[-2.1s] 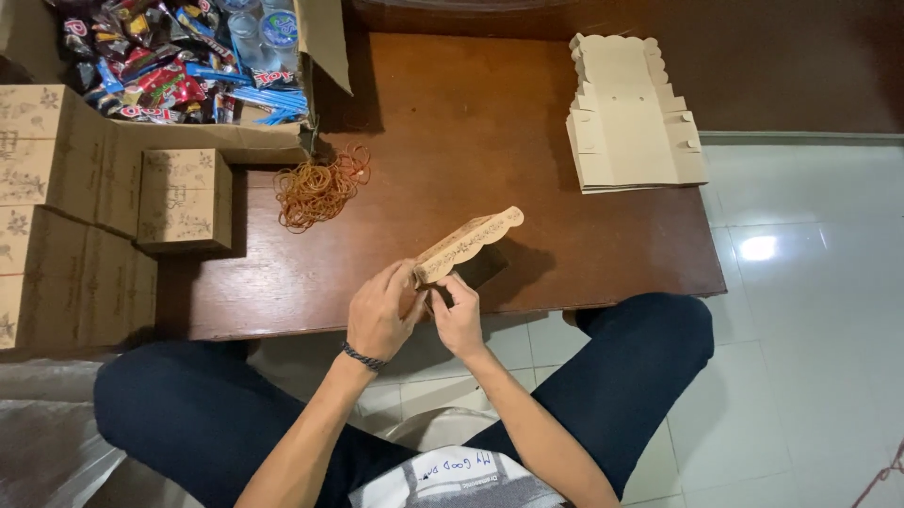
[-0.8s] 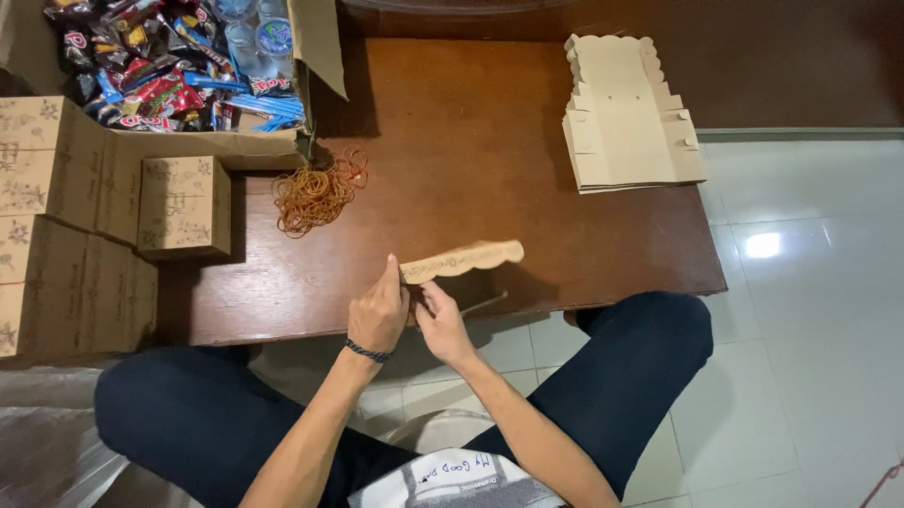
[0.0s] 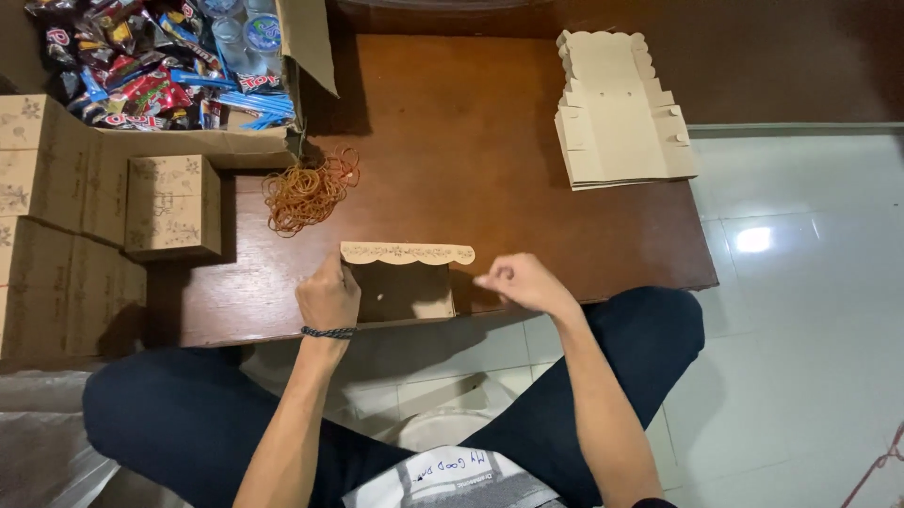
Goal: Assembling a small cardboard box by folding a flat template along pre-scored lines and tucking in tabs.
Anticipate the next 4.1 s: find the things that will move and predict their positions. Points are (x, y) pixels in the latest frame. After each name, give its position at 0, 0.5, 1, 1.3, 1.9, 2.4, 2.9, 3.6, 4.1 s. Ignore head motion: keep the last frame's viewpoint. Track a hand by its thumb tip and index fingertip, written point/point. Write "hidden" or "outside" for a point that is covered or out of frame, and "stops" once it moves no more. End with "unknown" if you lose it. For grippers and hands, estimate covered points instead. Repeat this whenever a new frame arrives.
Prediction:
small kraft cardboard box with scalloped lid: (403, 282) (412, 275) (402, 283) (398, 282) (389, 274) (377, 267) stops
left hand: (336, 267)/(339, 247) (366, 279)/(321, 234) (445, 331)/(433, 287) (439, 311)/(437, 293) (414, 295)/(403, 300) (412, 292)/(416, 288) (416, 290)/(417, 288) stops
right hand: (480, 283)/(487, 288) (462, 265)/(462, 266) (438, 295)/(442, 285) (446, 285)/(436, 282) (433, 285)/(428, 283) stops

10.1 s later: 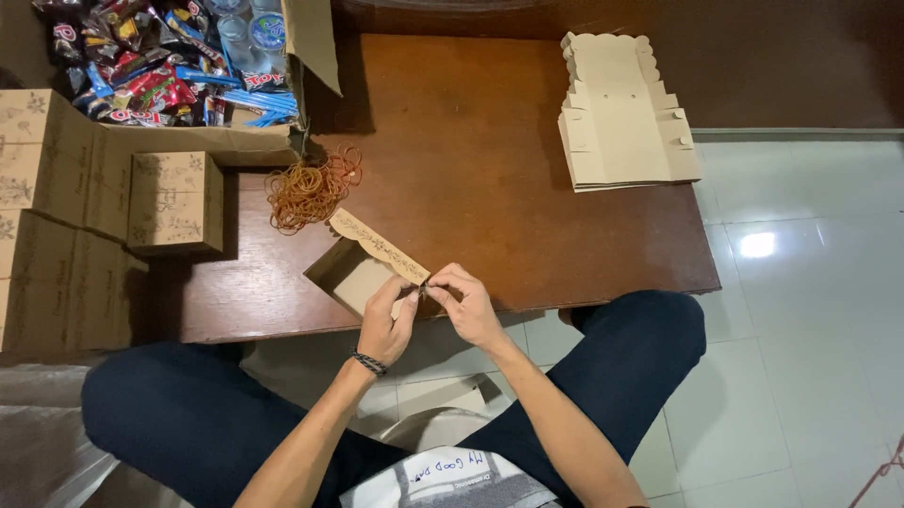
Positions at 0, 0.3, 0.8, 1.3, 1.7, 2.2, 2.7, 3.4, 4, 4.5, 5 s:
small kraft cardboard box with scalloped lid: (366, 267) (368, 265) (370, 261) (370, 262) (372, 261) (370, 260) (371, 260) (375, 254) (378, 255) (377, 286) (378, 296)
left hand: (413, 290)/(421, 292) (413, 289)/(423, 295) (407, 288)/(411, 297) (410, 289)/(413, 297) (420, 292)/(415, 288) (414, 290)/(417, 290) (416, 292)/(420, 290) (418, 283)/(423, 271) (425, 285)/(428, 283) (432, 289)/(437, 286) (426, 283)/(433, 282)
right hand: (425, 287)/(424, 289) (425, 287)/(425, 289) (422, 291)/(428, 286) (423, 291)/(423, 290) (427, 288)/(428, 287) (426, 288)/(424, 288) (428, 289)/(426, 287) (433, 281)/(431, 282) (432, 287)/(441, 274) stops

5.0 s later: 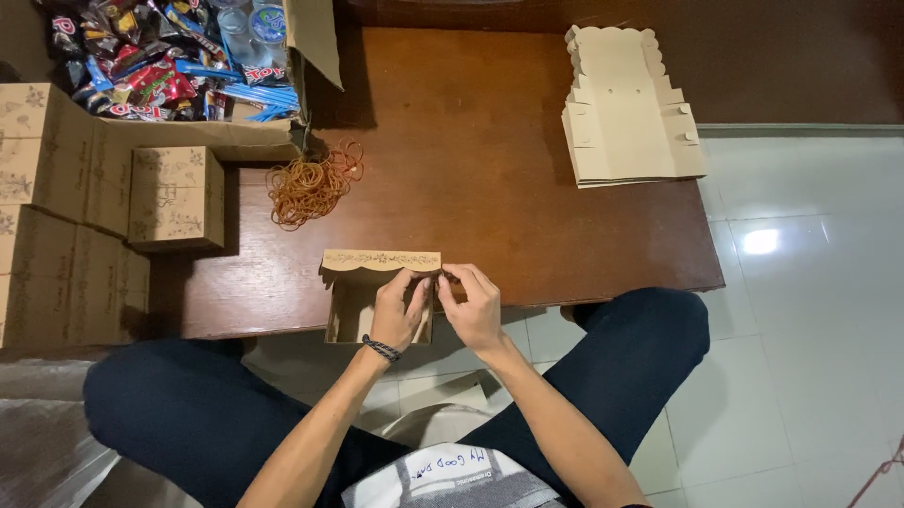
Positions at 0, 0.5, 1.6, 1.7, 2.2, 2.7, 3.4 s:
small kraft cardboard box with scalloped lid: (380, 292) (387, 281) (424, 255) (425, 255) (429, 259) (428, 262) (423, 249)
left hand: (428, 279)/(435, 278) (435, 302)/(435, 267) (389, 280)/(372, 247) (388, 281)/(376, 246) (396, 281)/(398, 243) (406, 287)/(397, 246) (386, 280)/(379, 279)
right hand: (441, 277)/(441, 269) (445, 266)/(453, 270) (451, 259)/(473, 232) (448, 267)/(477, 231) (451, 266)/(454, 242) (457, 265)/(457, 244) (470, 274)/(473, 270)

